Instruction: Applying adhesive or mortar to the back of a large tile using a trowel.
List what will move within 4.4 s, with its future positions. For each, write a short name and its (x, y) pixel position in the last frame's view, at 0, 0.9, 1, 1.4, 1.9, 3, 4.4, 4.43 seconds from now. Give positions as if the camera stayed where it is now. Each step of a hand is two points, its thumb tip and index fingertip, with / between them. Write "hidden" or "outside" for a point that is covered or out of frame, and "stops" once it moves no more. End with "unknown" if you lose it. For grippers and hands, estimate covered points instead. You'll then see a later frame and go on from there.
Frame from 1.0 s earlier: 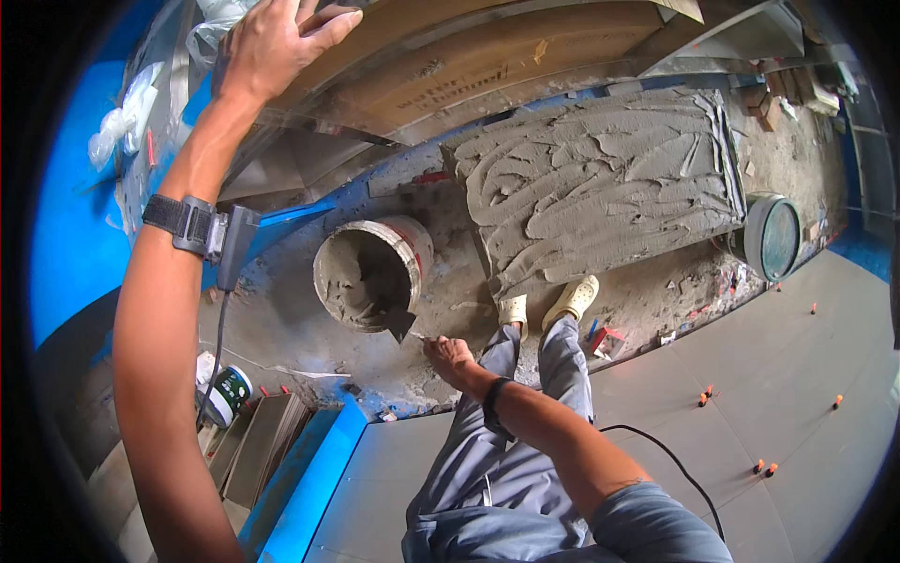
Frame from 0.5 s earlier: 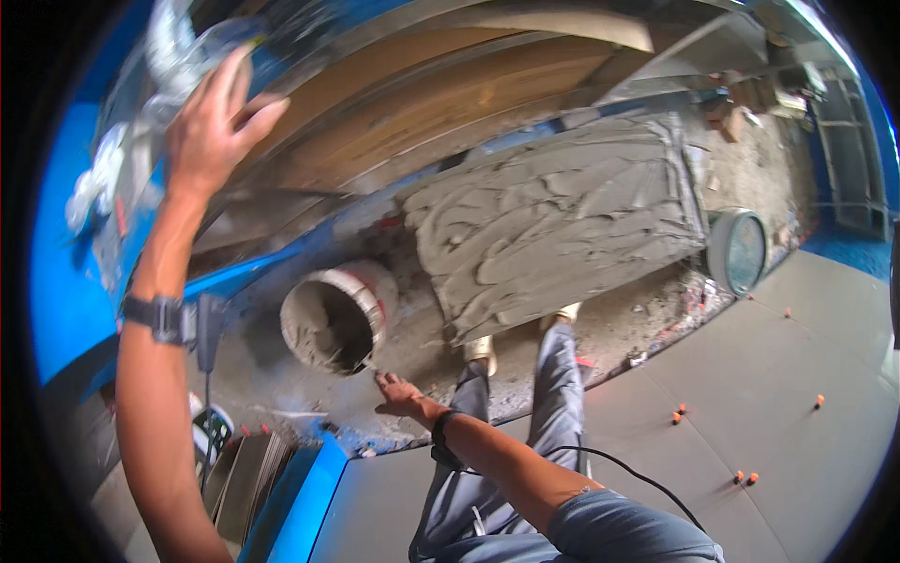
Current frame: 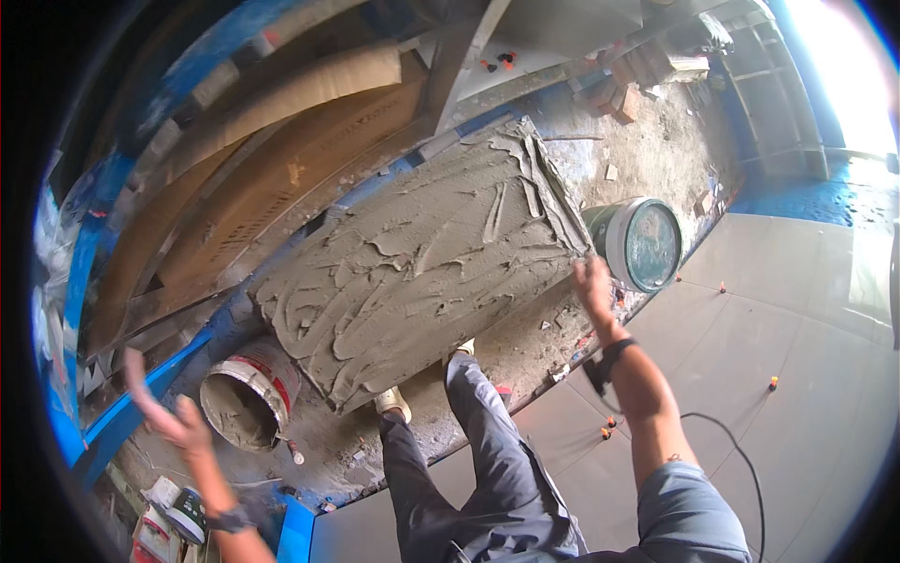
large mortar-coated tile: (422, 267) (418, 276) (413, 282) (424, 286) (353, 237) (406, 238) (445, 237) (442, 229)
left hand: (179, 397)/(129, 358) (317, 407)/(320, 411) (311, 411)/(316, 417) (313, 410)/(321, 419) (154, 381)/(184, 381) (187, 331)/(187, 318) (287, 249)/(281, 237) (307, 238)/(301, 226)
right hand: (575, 265)/(587, 255) (588, 234)/(588, 239) (583, 240)/(583, 243) (599, 254)/(602, 256) (685, 152)/(653, 188) (630, 165)/(628, 159) (641, 150)/(635, 149) (639, 151)/(636, 150)

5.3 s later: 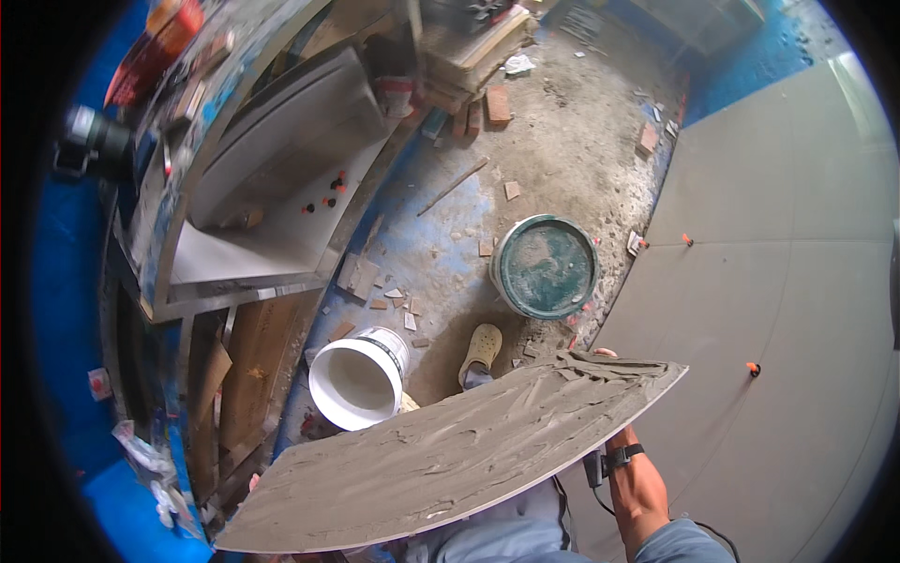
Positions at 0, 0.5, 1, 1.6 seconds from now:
large mortar-coated tile: (450, 453) (479, 418) (655, 366) (795, 549)
left hand: (214, 454)/(202, 444) (140, 314)/(134, 290) outside (838, 68)/(833, 68)
right hand: (613, 353)/(600, 343) (677, 412)/(668, 396) (649, 534)/(659, 546) outside

